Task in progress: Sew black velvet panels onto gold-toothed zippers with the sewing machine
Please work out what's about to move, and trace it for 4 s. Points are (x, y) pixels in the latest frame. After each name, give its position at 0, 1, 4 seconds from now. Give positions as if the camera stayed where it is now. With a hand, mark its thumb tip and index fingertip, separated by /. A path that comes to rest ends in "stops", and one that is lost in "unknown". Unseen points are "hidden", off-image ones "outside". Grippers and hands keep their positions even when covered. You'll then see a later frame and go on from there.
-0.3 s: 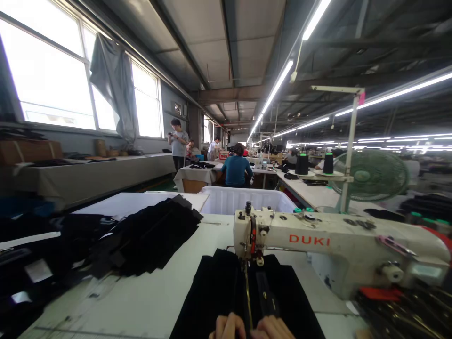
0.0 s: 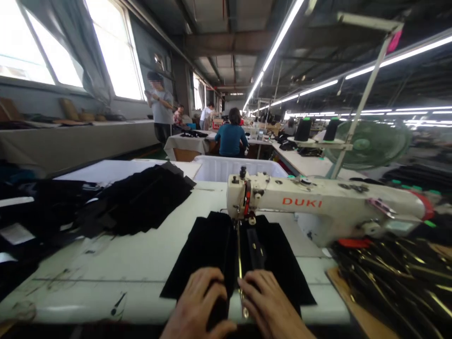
black velvet panels joined by a gold zipper: (239, 262) (237, 260) (236, 245)
left hand: (224, 319)/(227, 292) (220, 290)/(234, 276) (224, 288)/(240, 261)

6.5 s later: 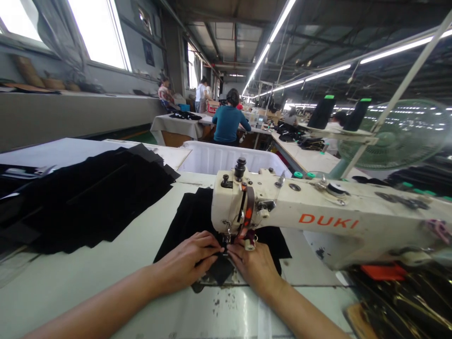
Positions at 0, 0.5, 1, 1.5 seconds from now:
black velvet panels joined by a gold zipper: (220, 243) (215, 238) (212, 233) (211, 232)
left hand: (217, 257)/(229, 254) (216, 268)/(233, 254) stops

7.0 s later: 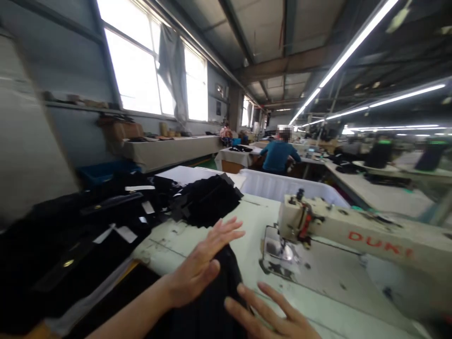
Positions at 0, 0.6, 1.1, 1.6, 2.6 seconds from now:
black velvet panels joined by a gold zipper: (215, 297) outside outside outside outside
left hand: (225, 268)/(246, 235) outside/(286, 317) (278, 327)/(286, 323) (277, 329)/(281, 319) (272, 330)/(278, 324)
right hand: (252, 321)/(235, 317) (280, 303)/(271, 304) outside (304, 327)/(310, 332) (300, 318)/(298, 320)

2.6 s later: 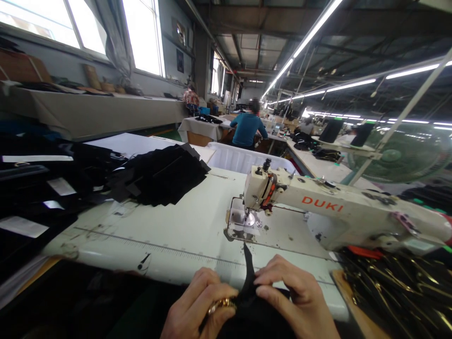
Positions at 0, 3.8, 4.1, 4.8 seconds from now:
gold-toothed black zipper: hidden (260, 269) (244, 255) (247, 251)
left hand: (228, 304)/(235, 297) (255, 251)/(264, 265) (253, 250)/(253, 262) (218, 199)/(219, 191)

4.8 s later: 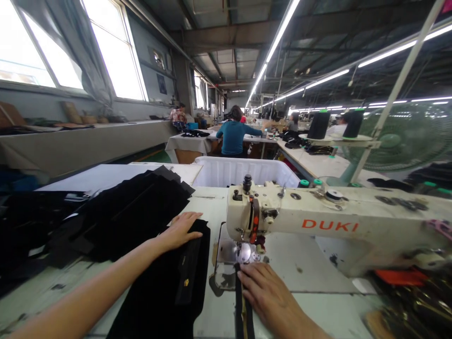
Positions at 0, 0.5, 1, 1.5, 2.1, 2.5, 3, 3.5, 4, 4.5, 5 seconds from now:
gold-toothed black zipper: (244, 311) (248, 311) (245, 308) (246, 304) (246, 303) (245, 291) (244, 289) (247, 285) (250, 320) (264, 308) (249, 322)
black velvet panel with leather trim and white label: (169, 281) (212, 293) (206, 291) (207, 289) (207, 289) (206, 276) (206, 274) (207, 272) (202, 307) (205, 291) (197, 322)
left hand: (201, 231)/(203, 219) (226, 265)/(227, 243) (227, 304)/(245, 272) (231, 309)/(246, 267) (230, 306)/(244, 268) (230, 289)/(244, 255) (229, 285)/(244, 254) (229, 285)/(245, 255) outside/(247, 301) (212, 298)/(215, 304) outside
right hand: (244, 289)/(237, 275) (248, 296)/(239, 276) (242, 294)/(239, 272) (241, 294)/(239, 273) (252, 286)/(238, 266) (250, 272)/(240, 256) (251, 271)/(240, 254) (252, 271)/(240, 256) (267, 312)/(247, 280) (291, 323)/(275, 316) outside

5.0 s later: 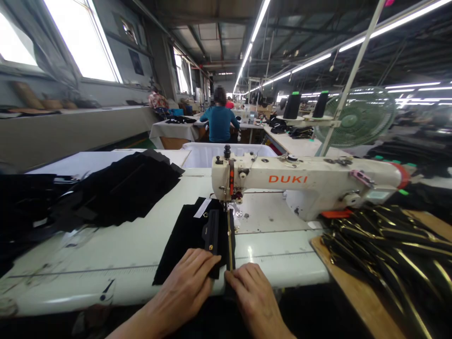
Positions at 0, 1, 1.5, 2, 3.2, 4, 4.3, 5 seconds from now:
gold-toothed black zipper: (230, 247) (228, 246) (229, 238) (229, 228) (230, 237) (228, 235) (228, 226) (226, 211)
black velvet panel with leather trim and white label: (192, 243) (190, 243) hidden hidden (198, 224) (196, 221) (197, 212) (199, 201)
left hand: (207, 272)/(223, 260) (212, 298)/(231, 262) unknown
right hand: (233, 283)/(223, 276) (235, 283)/(225, 281) (237, 227)/(223, 221) (239, 220)/(231, 213) (235, 210)/(234, 210) (235, 221)/(228, 220) (236, 219)/(227, 209) (237, 219)/(225, 213)

